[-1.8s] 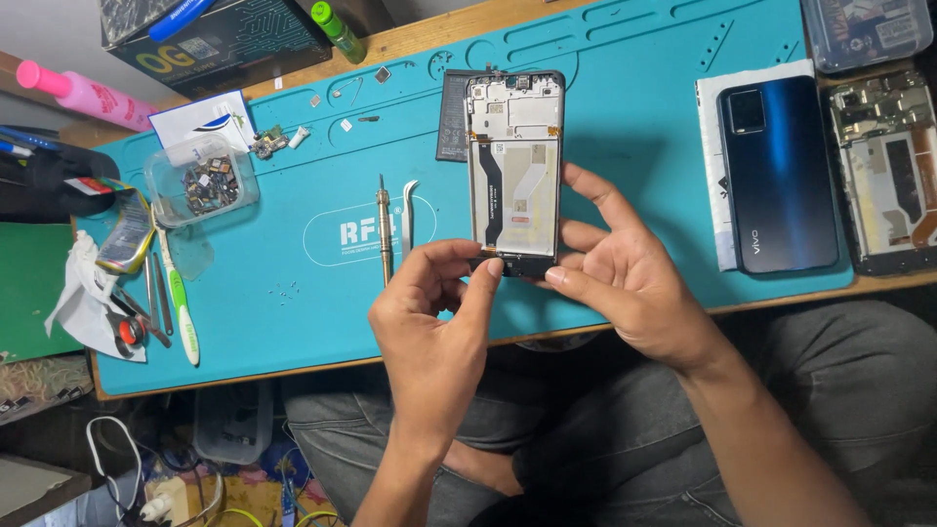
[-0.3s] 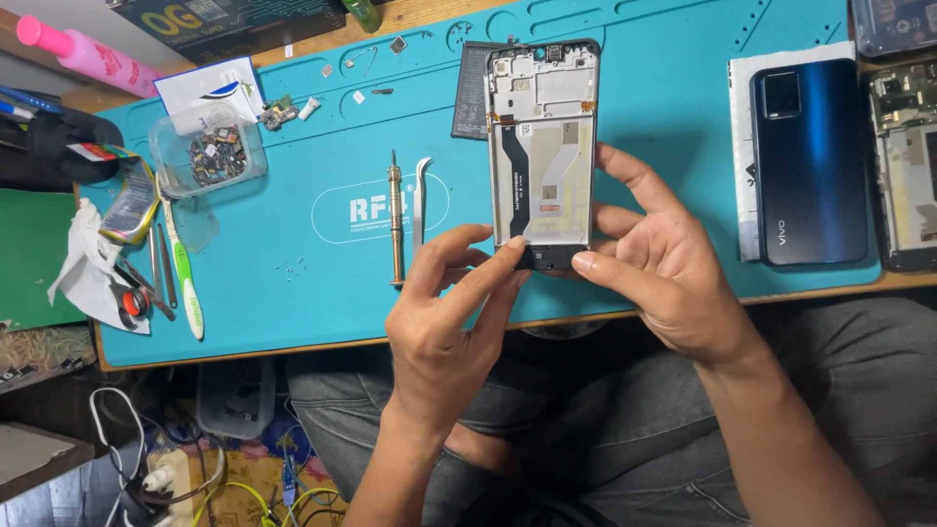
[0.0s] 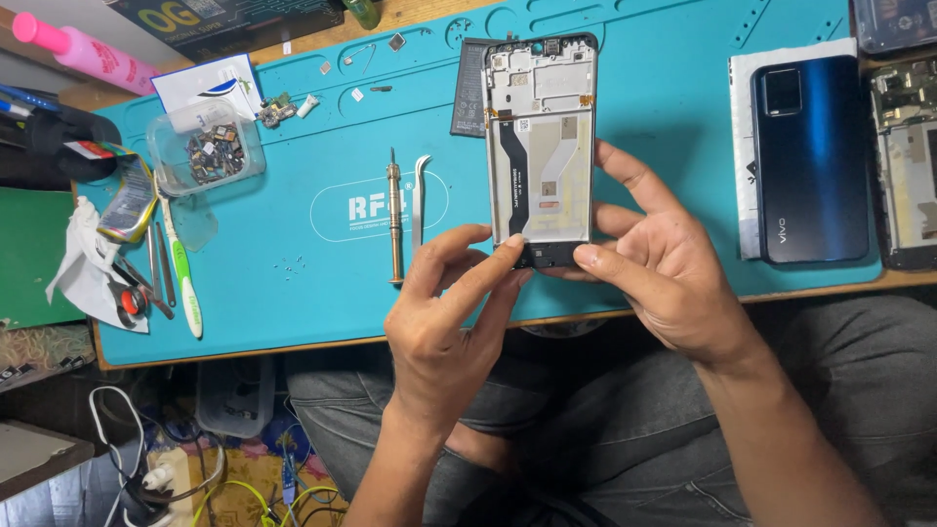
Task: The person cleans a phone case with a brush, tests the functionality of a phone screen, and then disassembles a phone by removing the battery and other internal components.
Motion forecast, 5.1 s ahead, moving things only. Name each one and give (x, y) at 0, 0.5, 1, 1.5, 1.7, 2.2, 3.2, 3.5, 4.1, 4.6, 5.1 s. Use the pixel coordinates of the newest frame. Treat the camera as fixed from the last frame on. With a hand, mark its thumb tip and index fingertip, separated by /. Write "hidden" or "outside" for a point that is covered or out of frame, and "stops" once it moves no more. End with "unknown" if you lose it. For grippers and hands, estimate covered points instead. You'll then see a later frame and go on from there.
opened phone frame with black ribbon cable: (540, 149) (548, 142) (547, 147) (552, 143) (557, 139) (566, 132) (556, 141) (556, 141) (557, 140) (564, 140) (572, 134)
left hand: (520, 275)/(516, 242) (503, 262)/(504, 239) (501, 256)/(507, 251) (501, 254)/(507, 245) (500, 257)/(508, 240) (504, 253)/(509, 236) (506, 247)/(521, 242) (511, 243)/(519, 244) (520, 247)/(518, 236) (523, 234)/(513, 221) (525, 233)/(514, 204)
right hand: (584, 261)/(584, 141) (589, 252)/(592, 135) (581, 258)/(590, 136) (586, 256)/(594, 134) (590, 253)/(598, 132) (590, 249)/(605, 128) (595, 244)/(599, 130) (590, 248)/(600, 132) (587, 241)/(599, 135) (575, 248)/(607, 147) (576, 250)/(619, 152)

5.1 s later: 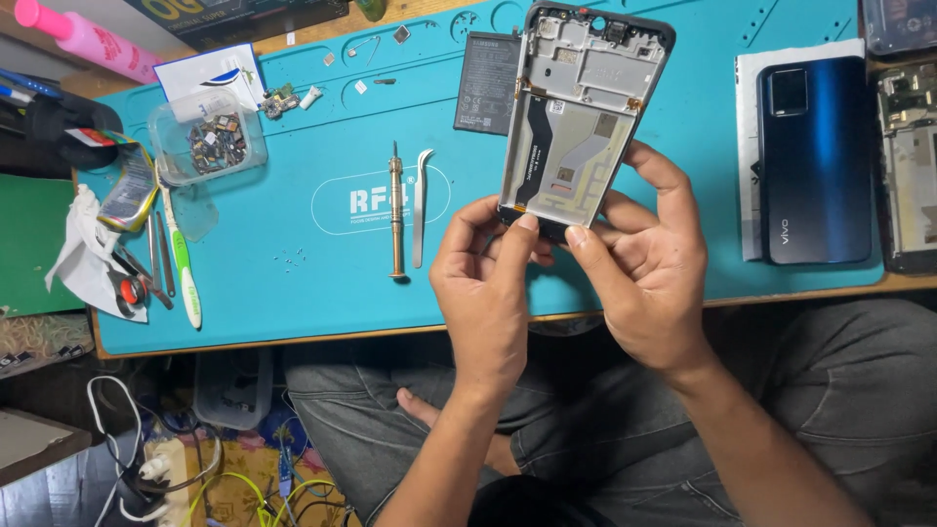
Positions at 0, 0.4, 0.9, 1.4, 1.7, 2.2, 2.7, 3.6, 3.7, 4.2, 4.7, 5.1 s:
opened phone frame with black ribbon cable: (577, 126) (582, 124) (587, 123) (583, 121) (586, 118) (584, 120) (575, 121) (567, 122) (565, 122) (626, 94) (631, 100) (618, 110)
metal precision screwdriver: (397, 215) (397, 215) (397, 215) (397, 215) (397, 215) (397, 215) (397, 215) (397, 215) (397, 215) (394, 206) (268, 283) (267, 296)
left hand: (527, 226)/(517, 197) (529, 226)/(514, 189) (531, 226)/(516, 190) (540, 231)/(514, 189) (545, 232)/(515, 190) (557, 236)/(515, 183) (559, 239)/(505, 179) (524, 231)/(519, 208) (512, 231)/(519, 213) (395, 234)/(372, 211) (255, 309)/(254, 280) (252, 317)/(248, 290)
right hand: (579, 244)/(624, 144) (578, 242)/(629, 146) (580, 243)/(635, 145) (576, 243)/(630, 149) (575, 242)/(632, 142) (579, 255)/(627, 142) (568, 255)/(620, 145) (582, 242)/(605, 129) (581, 241)/(604, 127) (608, 220)/(657, 110) (627, 221)/(665, 121) (630, 226)/(657, 133)

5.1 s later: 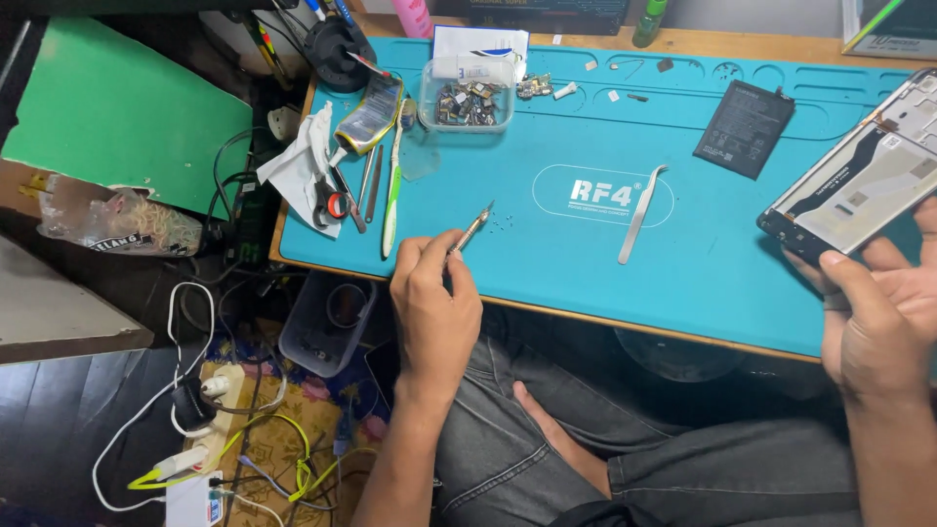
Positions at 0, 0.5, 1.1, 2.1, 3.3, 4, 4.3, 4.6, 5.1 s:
opened phone frame with black ribbon cable: (873, 164) (878, 162) (839, 176) (846, 177) (839, 183) (854, 161) (845, 162) (850, 163) (853, 161)
metal precision screwdriver: (460, 246) (468, 247) (634, 267) (790, 255) (778, 262) stops
left hand: (453, 259)/(458, 233) (461, 265)/(469, 238) (614, 282)/(634, 267) (774, 273)/(791, 255) (768, 282)/(786, 253) (779, 266)/(778, 250) (776, 268)/(787, 244) (780, 269)/(794, 212) (789, 257)/(771, 220)
right hand: (836, 270)/(923, 188) (841, 265)/(921, 178) (837, 272)/(921, 146) (833, 243)/(826, 234) (837, 270)/(903, 159) (814, 260)/(892, 168) stops

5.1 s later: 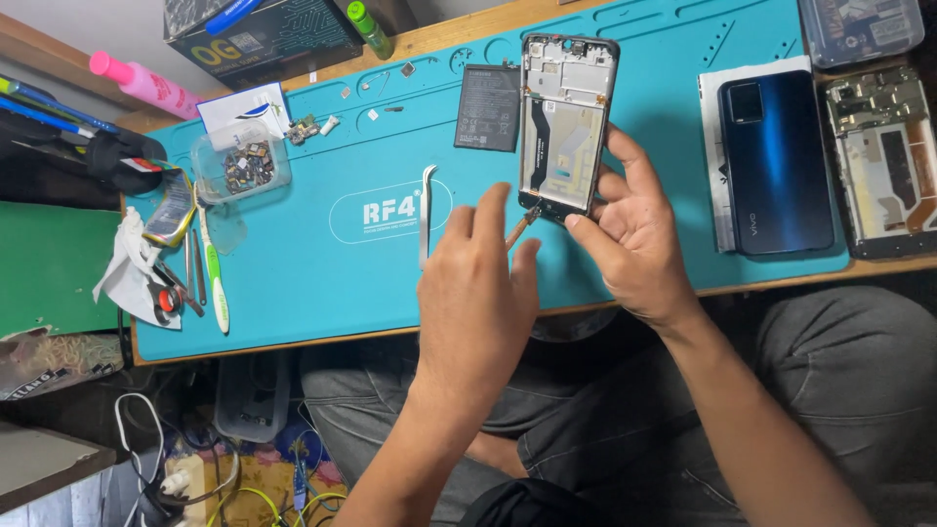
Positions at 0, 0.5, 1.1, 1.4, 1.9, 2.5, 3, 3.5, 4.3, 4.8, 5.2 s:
opened phone frame with black ribbon cable: (565, 129) (566, 129) (569, 127) (582, 132) (557, 174) (555, 171) (562, 168) (558, 171) (577, 150) stops
metal precision screwdriver: (511, 240) (515, 238) (514, 232) (519, 227) (512, 252) (519, 248) (513, 259) (515, 262) (512, 277) (516, 269) (535, 246)
left hand: (524, 238)/(500, 209) (528, 246)/(498, 198) (523, 232)/(498, 210) (515, 234)/(519, 240) (534, 251)/(528, 226) (538, 247)/(531, 220) (535, 256)/(530, 231) (539, 260)/(534, 236) (521, 268)/(523, 259) (522, 264)/(527, 254) (527, 262)/(525, 253)
right hand: (572, 230)/(593, 129) (574, 231)/(595, 128) (576, 227)/(601, 128) (587, 229)/(607, 121) (579, 221)/(566, 187) (566, 222)/(560, 219) (579, 211)/(567, 208) (579, 211)/(564, 211) (593, 197)/(609, 118) stops

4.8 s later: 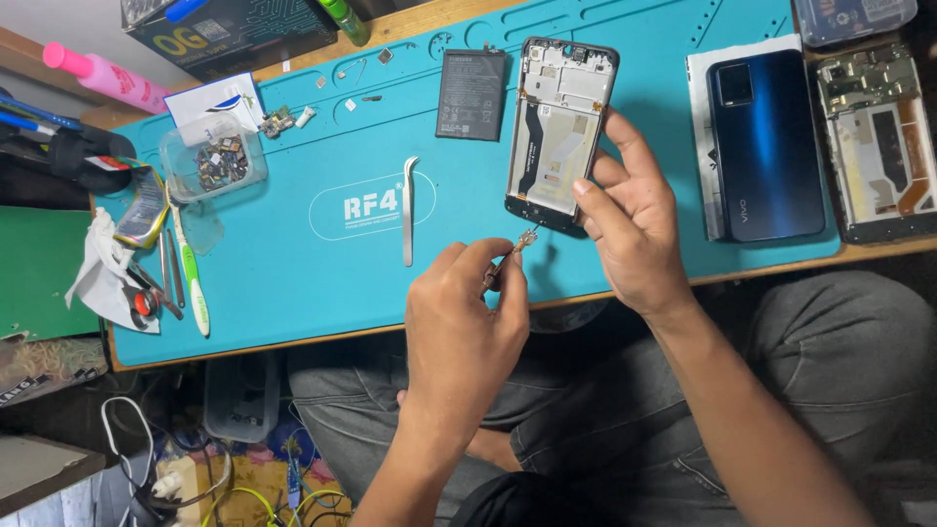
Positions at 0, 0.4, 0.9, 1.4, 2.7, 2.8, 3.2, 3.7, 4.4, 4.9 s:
opened phone frame with black ribbon cable: (559, 136) (556, 136) (560, 130) (564, 127) (549, 150) (549, 151) (543, 153) (546, 146) stops
metal precision screwdriver: (502, 265) (522, 240) hidden hidden (508, 241) (507, 242) (508, 244) (502, 256) (506, 259) (517, 278)
left hand: (509, 260)/(513, 250) (515, 257)/(512, 247) (522, 254)/(520, 236) (528, 254)/(516, 255) (523, 236)/(519, 210) (524, 237)/(521, 211) (524, 240)/(520, 211) (526, 251)/(519, 226) (523, 255)/(519, 226) (522, 289)/(523, 268)
right hand: (576, 182)/(594, 97) (577, 182)/(594, 103) (580, 178)/(596, 97) (583, 179)/(602, 97) (564, 203)/(554, 201) (563, 203)/(554, 204) (557, 209)/(551, 208) (571, 200)/(556, 198) (565, 201)/(553, 203) (569, 200)/(595, 96)

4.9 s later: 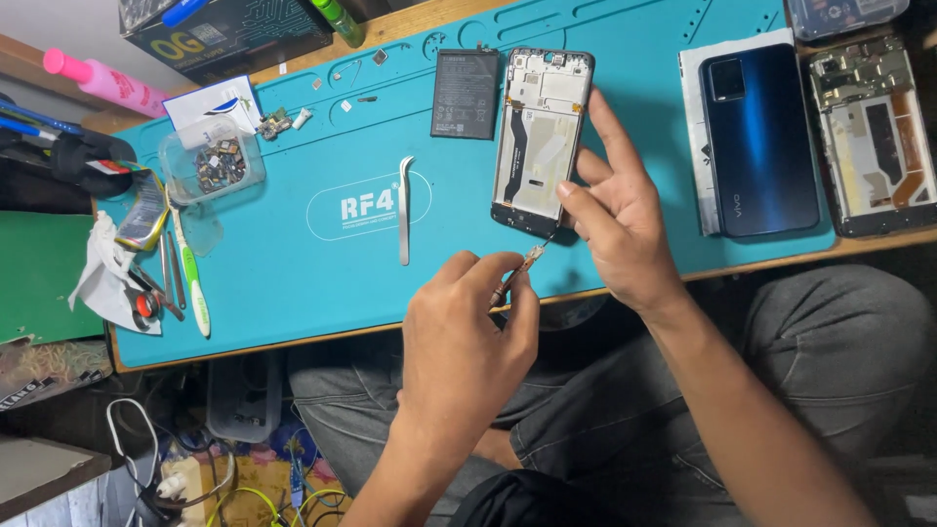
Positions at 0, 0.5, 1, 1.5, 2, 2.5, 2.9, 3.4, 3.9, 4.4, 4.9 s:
opened phone frame with black ribbon cable: (542, 143) (538, 142) (539, 136) (548, 132) (549, 134) (559, 112) (569, 108) (574, 102) (547, 134) (527, 150) (538, 141)
metal precision screwdriver: (512, 278) (511, 276) hidden hidden hidden (553, 221) (549, 219) (556, 218) (509, 246) (494, 238) (495, 250)
left hand: (517, 288)/(518, 268) (520, 279)/(518, 263) (528, 288)/(540, 213) (531, 282)/(540, 241) (523, 282)/(533, 278) (545, 243)/(528, 261) (540, 247)/(529, 256) (539, 254)/(537, 251) (516, 246)/(517, 223) (506, 230)/(507, 207) (515, 237)/(514, 222)
right hand: (564, 199)/(588, 95) (561, 200)/(585, 94) (563, 195)/(589, 96) (570, 194)/(594, 92) (571, 194)/(596, 89) (576, 181)/(590, 99) (580, 177)/(603, 95) (581, 174)/(604, 95) (582, 168)/(611, 82) (532, 206)/(520, 200) (548, 195)/(543, 193)

